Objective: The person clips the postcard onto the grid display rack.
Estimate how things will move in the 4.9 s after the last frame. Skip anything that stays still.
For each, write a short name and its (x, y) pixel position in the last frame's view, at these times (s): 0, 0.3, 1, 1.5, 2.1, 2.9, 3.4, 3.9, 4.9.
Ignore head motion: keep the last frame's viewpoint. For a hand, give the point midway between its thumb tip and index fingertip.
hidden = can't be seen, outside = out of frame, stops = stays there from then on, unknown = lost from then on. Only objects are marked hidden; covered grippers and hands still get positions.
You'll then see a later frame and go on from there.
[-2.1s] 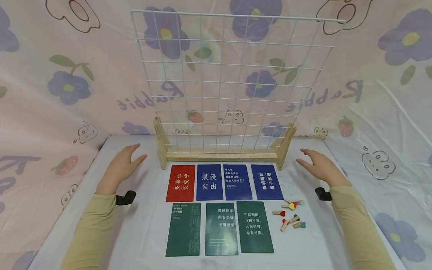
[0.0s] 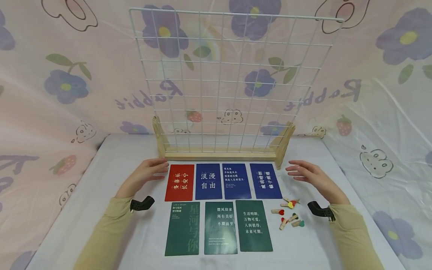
red postcard: (180, 182) (180, 182) (180, 182) (180, 182) (181, 183) (181, 183) (179, 183) (178, 181) (175, 171)
left hand: (167, 164) (169, 167) (170, 173) (172, 174) (173, 175) (175, 176) (174, 176) (172, 174) (169, 165)
right hand: (295, 165) (295, 167) (293, 169) (293, 170) (293, 172) (294, 173) (295, 174) (299, 177) (308, 188)

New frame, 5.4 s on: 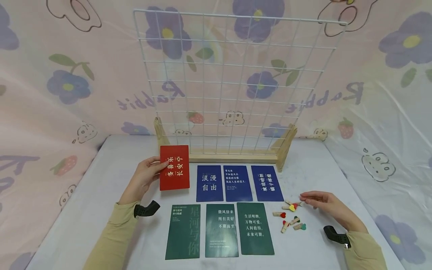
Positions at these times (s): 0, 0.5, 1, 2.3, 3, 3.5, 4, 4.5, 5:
red postcard: (174, 167) (176, 164) (176, 162) (177, 160) (177, 158) (177, 151) (178, 143) (179, 138) (179, 132)
wooden clothespin with white heart: (299, 203) (299, 203) (299, 203) (300, 201) (302, 199) (300, 187) (289, 172) (273, 158) (257, 145)
left hand: (167, 161) (168, 158) (169, 156) (169, 153) (169, 151) (167, 147) (166, 140) (167, 134) (168, 128)
right hand: (307, 199) (305, 202) (303, 203) (303, 203) (304, 198) (303, 184) (294, 169) (277, 154) (262, 141)

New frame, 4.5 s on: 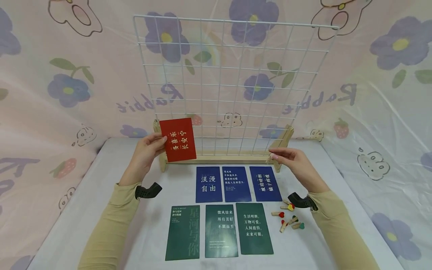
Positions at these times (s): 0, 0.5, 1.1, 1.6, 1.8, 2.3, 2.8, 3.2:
red postcard: (178, 140) (178, 133) (180, 118) (178, 105) (175, 96) (171, 80) (170, 70) (170, 70)
wooden clothespin with white heart: (270, 157) (255, 146) (236, 125) (223, 103) (217, 94) (203, 74) (192, 56) (182, 42)
left hand: (167, 136) (168, 129) (168, 114) (166, 100) (163, 91) (158, 73) (156, 62) (155, 62)
right hand: (274, 154) (259, 141) (239, 121) (225, 97) (220, 88) (205, 66) (195, 47) (186, 32)

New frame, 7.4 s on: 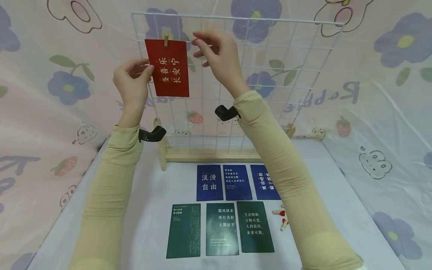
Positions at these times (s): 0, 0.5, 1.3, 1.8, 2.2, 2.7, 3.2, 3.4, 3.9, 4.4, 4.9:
left hand: (150, 60) (147, 63) (152, 87) (171, 115) (181, 135) (191, 156) (195, 164) (195, 166) (197, 166) stops
right hand: (196, 37) (223, 56) (252, 92) (269, 107) (276, 123) (282, 140) (288, 157) (291, 164) (298, 179) (298, 187) (299, 191)

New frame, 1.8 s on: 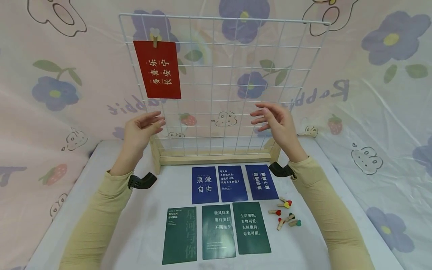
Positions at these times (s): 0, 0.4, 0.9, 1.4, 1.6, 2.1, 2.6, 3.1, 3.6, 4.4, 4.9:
left hand: (163, 117) (174, 137) (185, 158) (189, 167) (190, 168) (191, 168) (192, 169) stops
right hand: (261, 107) (269, 123) (275, 140) (281, 156) (285, 163) (292, 178) (293, 185) (293, 190) (292, 191) stops

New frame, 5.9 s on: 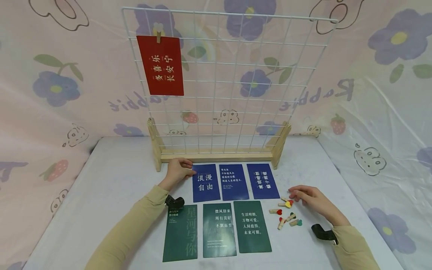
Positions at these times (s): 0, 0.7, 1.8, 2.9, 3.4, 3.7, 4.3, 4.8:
blue postcard with four large characters: (206, 183) (206, 183) (203, 177) (203, 176) (203, 177) (203, 178) (202, 178) (196, 175)
wooden clothespin with red heart: (286, 200) (286, 200) (287, 201) (286, 200) (287, 196) (285, 194) (280, 183) (272, 174)
left hand: (195, 170) (195, 169) (191, 163) (191, 163) (192, 164) (192, 164) (191, 164) (185, 162)
right hand: (294, 192) (295, 192) (294, 202) (293, 202) (293, 197) (292, 194) (285, 183) (278, 173)

